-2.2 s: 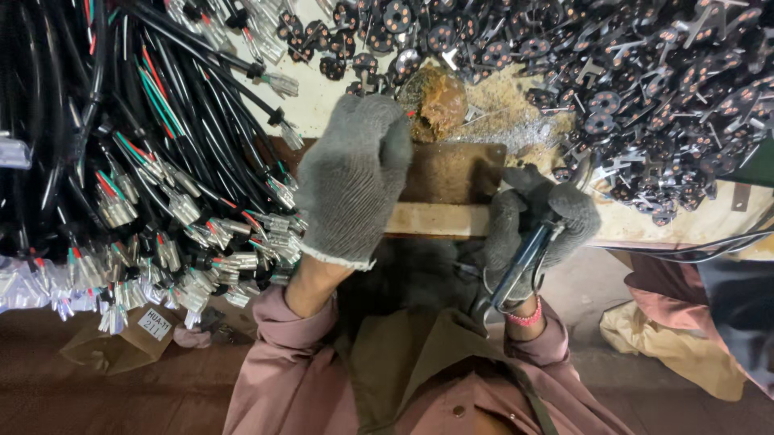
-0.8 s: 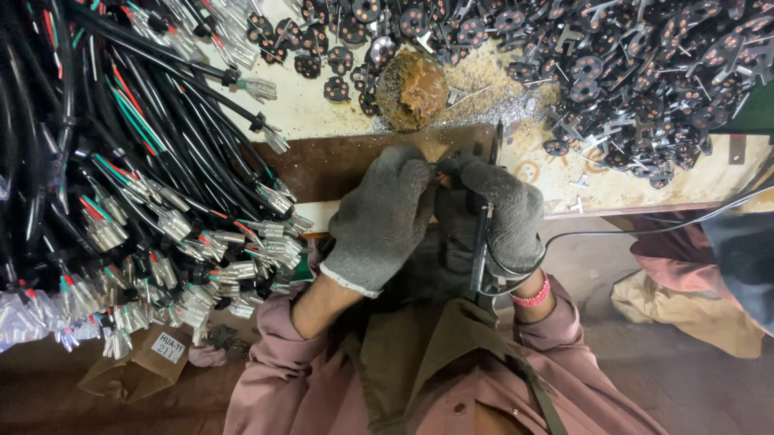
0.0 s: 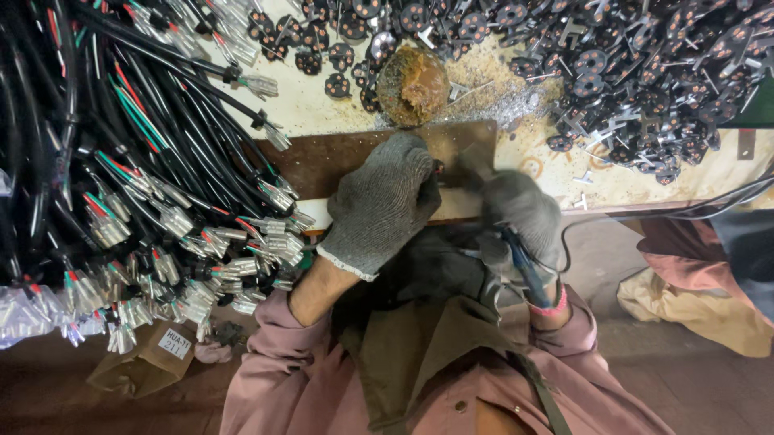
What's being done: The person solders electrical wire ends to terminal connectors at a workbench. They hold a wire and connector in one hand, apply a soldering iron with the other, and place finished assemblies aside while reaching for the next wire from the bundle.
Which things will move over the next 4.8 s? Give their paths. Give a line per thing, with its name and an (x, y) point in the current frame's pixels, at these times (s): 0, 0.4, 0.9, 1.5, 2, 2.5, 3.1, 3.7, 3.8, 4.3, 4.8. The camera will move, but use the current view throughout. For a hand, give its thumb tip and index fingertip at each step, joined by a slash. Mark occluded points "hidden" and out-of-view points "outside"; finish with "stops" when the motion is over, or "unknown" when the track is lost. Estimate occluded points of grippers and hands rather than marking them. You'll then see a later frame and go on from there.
blue-handled soldering iron: (513, 245) (498, 250) (502, 246) (504, 248) (501, 247) (503, 248) (576, 244) (508, 230) (510, 233) (504, 216) (563, 254)
cable with round connector attached: (437, 169) (439, 172) (440, 173) (440, 171) hidden hidden hidden (414, 176) (413, 173) stops
round black terminal connector: hidden hidden hidden hidden hidden hidden hidden (482, 135) (459, 158) (468, 148) (463, 142)
left hand: (428, 181)/(423, 171) (434, 188)/(427, 172) (435, 190)/(433, 177) (437, 192)/(435, 171) (439, 200)/(433, 176) (441, 201)/(441, 174) (424, 189)/(420, 176) (409, 189)/(404, 180) (410, 187)/(405, 179) (404, 180)/(401, 178) (408, 178)/(401, 177)
right hand: (470, 210)/(481, 188) (459, 241)/(473, 218) (467, 232)/(479, 213) (465, 221)/(480, 208) (464, 234)/(477, 212) (462, 236)/(476, 212) (554, 213)/(561, 200) (496, 161)/(488, 157) (489, 184)/(486, 187) (467, 166)/(461, 151) (520, 195)/(519, 180)

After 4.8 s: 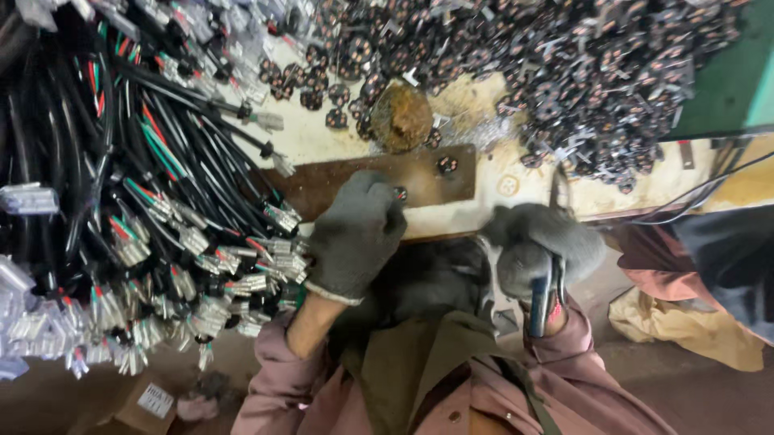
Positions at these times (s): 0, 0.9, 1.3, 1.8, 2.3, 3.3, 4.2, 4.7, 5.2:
blue-handled soldering iron: (547, 263) (553, 214) (539, 191) (551, 183) (570, 277) (503, 234) (497, 233) (489, 252) (508, 229)
cable with red and green wire ends: hidden hidden hidden hidden (436, 197) (429, 215) (430, 239) (427, 230) (439, 228)
left hand: (399, 202)/(393, 202) (483, 245)/(502, 208) (348, 172)/(311, 127) (427, 258)/(432, 239) (422, 221)/(419, 211) (414, 229)/(414, 217) (417, 248)/(422, 229) (412, 245)/(417, 232) (430, 242)/(431, 236)
right hand: (502, 212)/(499, 199) (487, 191)/(487, 173) (513, 169)/(509, 156) (494, 168)/(492, 140) (521, 217)/(540, 199) (440, 221)/(448, 207) (435, 236)/(441, 213) (434, 251)/(443, 237) (445, 238)/(451, 220)

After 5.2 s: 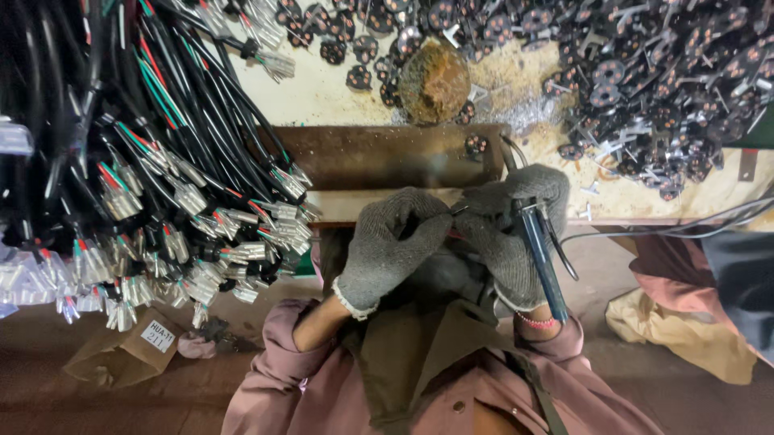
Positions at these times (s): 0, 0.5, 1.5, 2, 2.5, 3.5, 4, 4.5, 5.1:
blue-handled soldering iron: (528, 220) (525, 214) (497, 251) (504, 246) (507, 249) (505, 253) (522, 253) (514, 239) (526, 223)
round black terminal connector: (476, 146) (476, 146) (476, 146) (476, 146) (476, 146) (443, 147) (446, 154) (449, 157) (441, 144)
cable with red and green wire ends: (455, 210) (424, 162) (435, 163) (437, 160) hidden hidden hidden (456, 206) (449, 195)
left hand: (443, 224)/(445, 217) (420, 158)/(405, 162) (441, 188)/(429, 184) (447, 201)/(439, 184) (450, 196)/(442, 175) (446, 202)/(438, 184) (447, 182)/(432, 186) (448, 183)/(425, 186) (439, 220)/(443, 196)
right hand: (459, 220)/(469, 203) (475, 191)/(496, 165) (466, 234)/(477, 215) (470, 231)/(482, 212) (473, 226)/(478, 212) (482, 225)/(490, 221) (481, 211)/(493, 201) (452, 212)/(474, 210) (465, 197)/(481, 192)

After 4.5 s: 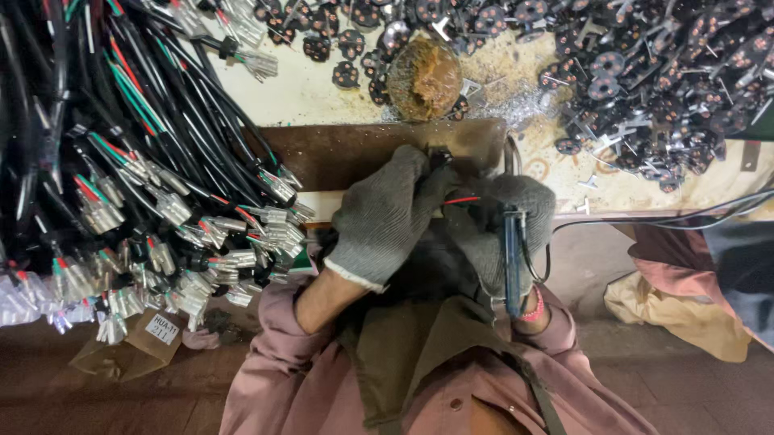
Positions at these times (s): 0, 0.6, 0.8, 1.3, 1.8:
blue-handled soldering iron: (512, 232) (523, 217) (527, 209) (554, 214) (503, 226)
round black terminal connector: (440, 157) (437, 153) (434, 147) (345, 101) (403, 151)
cable with red and green wire ends: (452, 201) (444, 190) (443, 185) (381, 130) (414, 188)
left hand: (443, 178)/(419, 181) (434, 216)/(438, 192) (436, 196)/(432, 181) (379, 151)/(373, 141) (409, 191)/(406, 182)
right hand: (448, 206)/(471, 204) (460, 191)/(477, 186) (472, 192)/(481, 180) (496, 188)/(501, 176) (451, 205)/(470, 175)

